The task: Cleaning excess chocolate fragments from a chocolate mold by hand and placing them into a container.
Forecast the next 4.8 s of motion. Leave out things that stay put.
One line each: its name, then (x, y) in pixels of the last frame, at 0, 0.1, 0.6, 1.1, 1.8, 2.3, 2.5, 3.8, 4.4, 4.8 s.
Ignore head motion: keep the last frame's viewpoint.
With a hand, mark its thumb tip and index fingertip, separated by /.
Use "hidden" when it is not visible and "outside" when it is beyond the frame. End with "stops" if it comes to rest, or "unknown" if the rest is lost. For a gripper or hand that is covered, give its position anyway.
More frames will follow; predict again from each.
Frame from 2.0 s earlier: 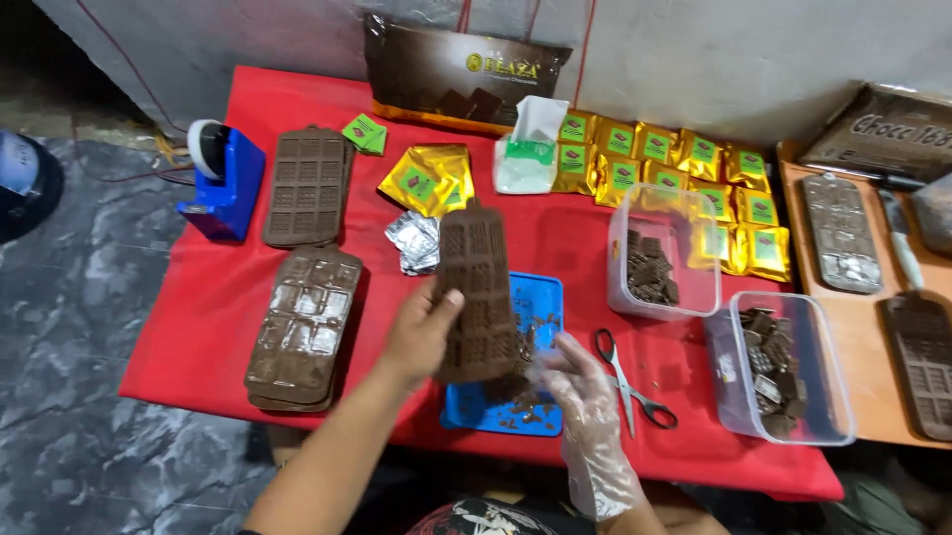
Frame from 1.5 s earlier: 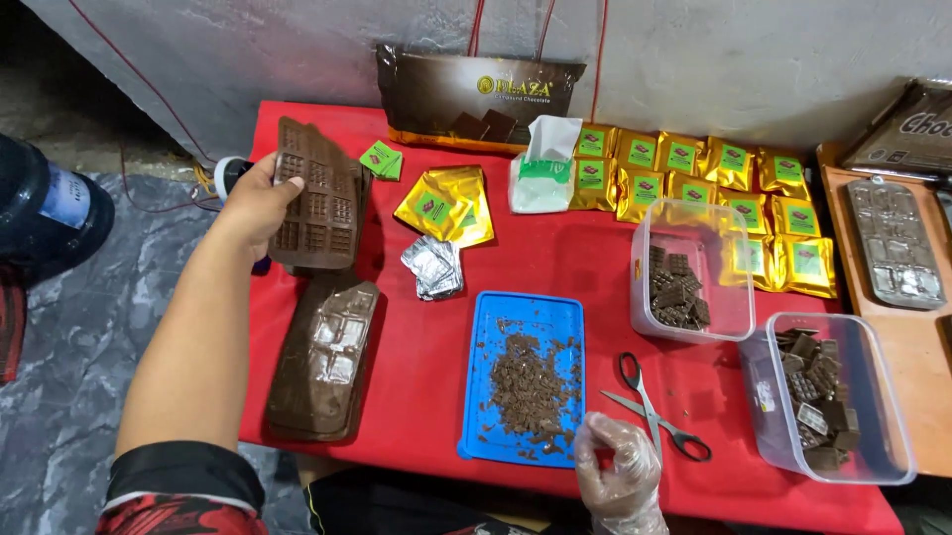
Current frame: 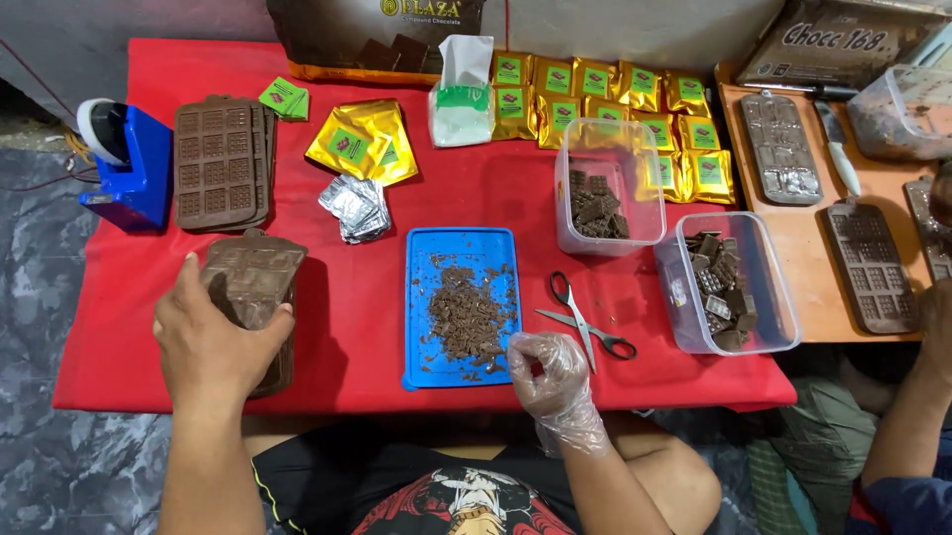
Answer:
chocolate-filled brown silicone mold: (250, 297) (256, 295) (447, 291) (477, 320) (476, 313) (466, 309) (470, 302) (465, 297) stops
left hand: (284, 313)/(188, 258) (293, 312)/(197, 252) (468, 320)/(401, 236) (445, 293)/(410, 254) (404, 268)/(415, 244) (447, 233)/(460, 239) (452, 226)/(460, 239) (460, 228)/(472, 201) (461, 230)/(467, 203) (451, 229)/(458, 202)
right hand: (517, 347)/(516, 345) (518, 348)/(516, 347) (488, 329)/(489, 318) (494, 294)/(492, 284) (491, 293)/(481, 269) (476, 304)/(468, 293) (502, 238)/(499, 251) (495, 241)/(488, 228) (502, 249)/(495, 235) (501, 248)/(498, 254)

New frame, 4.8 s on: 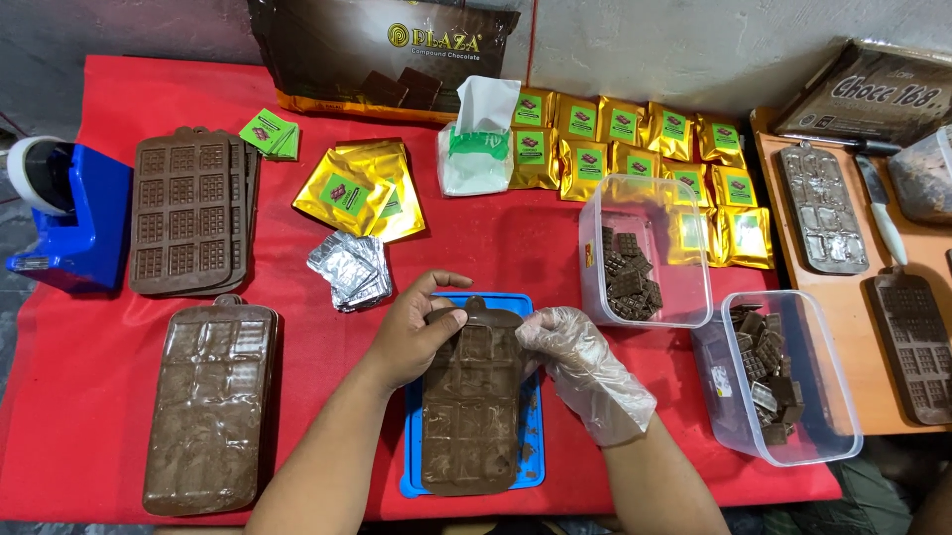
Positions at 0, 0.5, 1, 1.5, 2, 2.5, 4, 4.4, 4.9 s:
left hand: (464, 317)/(474, 283) (465, 319)/(478, 284) (453, 298)/(467, 295) (445, 315)/(446, 324) (451, 320)/(456, 327) (448, 319)/(457, 327) (455, 337)/(468, 307) (456, 354)/(477, 309) (462, 352)/(480, 315)
right hand: (520, 332)/(516, 337) (525, 362)/(510, 337) (510, 335)/(516, 347) (519, 328)/(526, 342) stops

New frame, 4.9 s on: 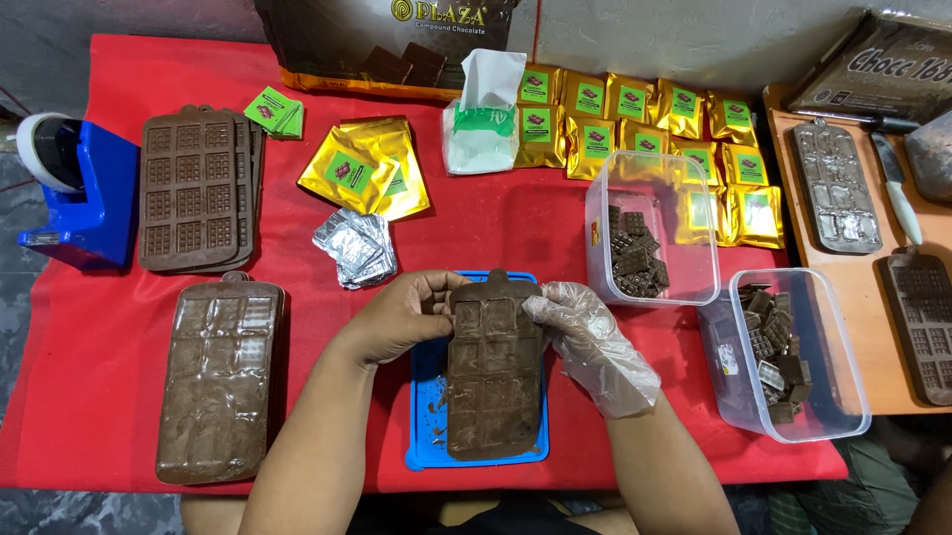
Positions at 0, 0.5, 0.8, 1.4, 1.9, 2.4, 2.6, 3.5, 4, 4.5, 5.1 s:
small rectangular chocolate piece: (469, 317) (468, 317) (466, 317) (467, 317) (469, 324) (433, 309) (427, 319) (430, 309) (433, 311) hidden hidden
left hand: (466, 328)/(484, 291) (468, 321)/(475, 306) (470, 327)/(477, 306) (475, 326)/(475, 307) (456, 315)/(473, 308) (415, 304)/(427, 306) (402, 311)/(421, 314) (406, 306)/(420, 282) (411, 308)/(424, 288) (490, 293)/(496, 285) (488, 297)/(487, 274)

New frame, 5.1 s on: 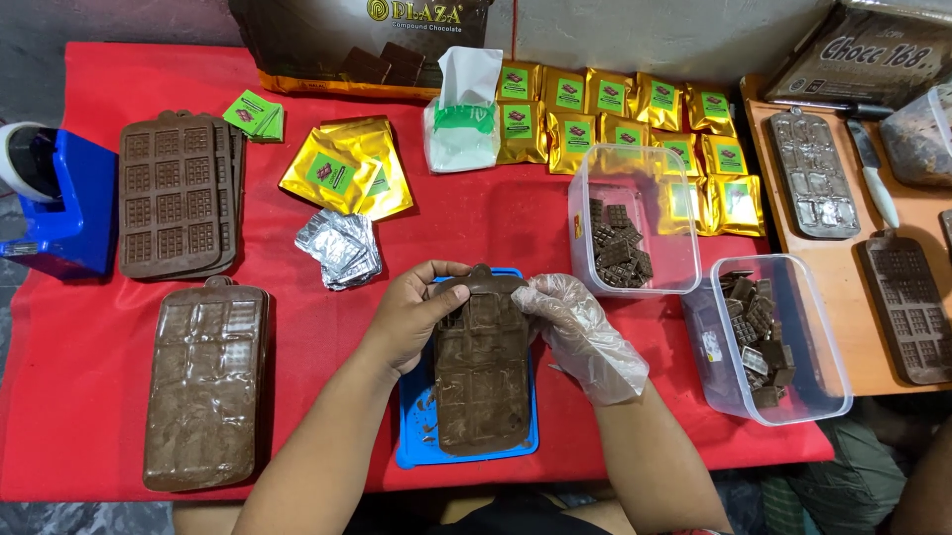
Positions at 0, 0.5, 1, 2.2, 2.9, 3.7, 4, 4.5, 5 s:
small rectangular chocolate piece: (482, 311) (483, 312) (483, 312) (483, 315) (483, 315) (485, 322) (482, 353) (481, 368) (476, 376)
left hand: (472, 292)/(470, 270) (470, 292)/(467, 270) (472, 295)/(474, 265) (472, 314)/(478, 266) (471, 319)/(472, 272) (470, 310)/(469, 259) (473, 310)/(471, 262) (473, 308)/(486, 288) (470, 319)/(478, 296)

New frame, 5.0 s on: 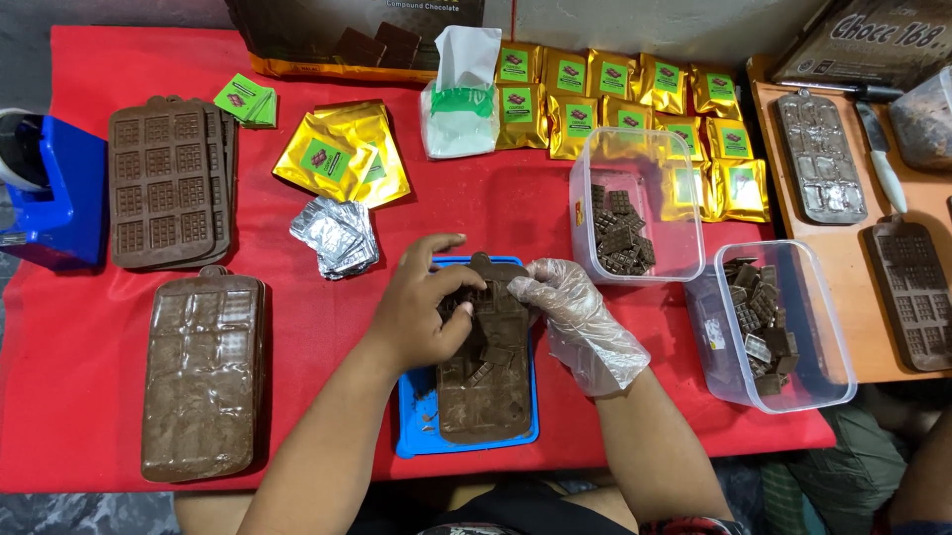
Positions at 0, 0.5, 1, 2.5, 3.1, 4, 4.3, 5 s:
left hand: (469, 309)/(477, 285) (480, 400)/(481, 348) (476, 373)/(467, 358) (422, 312)/(409, 310) (430, 265)/(432, 244) (476, 281)/(458, 245) (475, 280)/(456, 249) (481, 294)/(479, 251)

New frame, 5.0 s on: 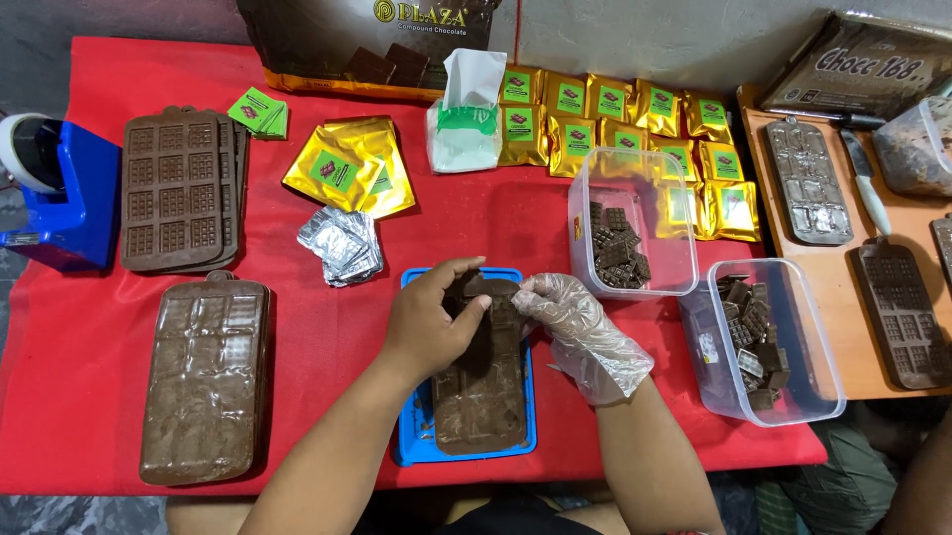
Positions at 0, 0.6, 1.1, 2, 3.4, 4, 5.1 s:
left hand: (483, 303)/(482, 261) (482, 305)/(479, 280) (478, 302)/(470, 279) (484, 299)/(484, 257) (490, 305)/(487, 301) (493, 312)/(492, 294) (434, 287)/(434, 287)
right hand: (513, 295)/(513, 300) (509, 297)/(508, 304) (501, 308)/(506, 297) (501, 306)/(510, 296) (504, 313)/(510, 299) (511, 294)/(510, 302) (514, 292)/(514, 304)

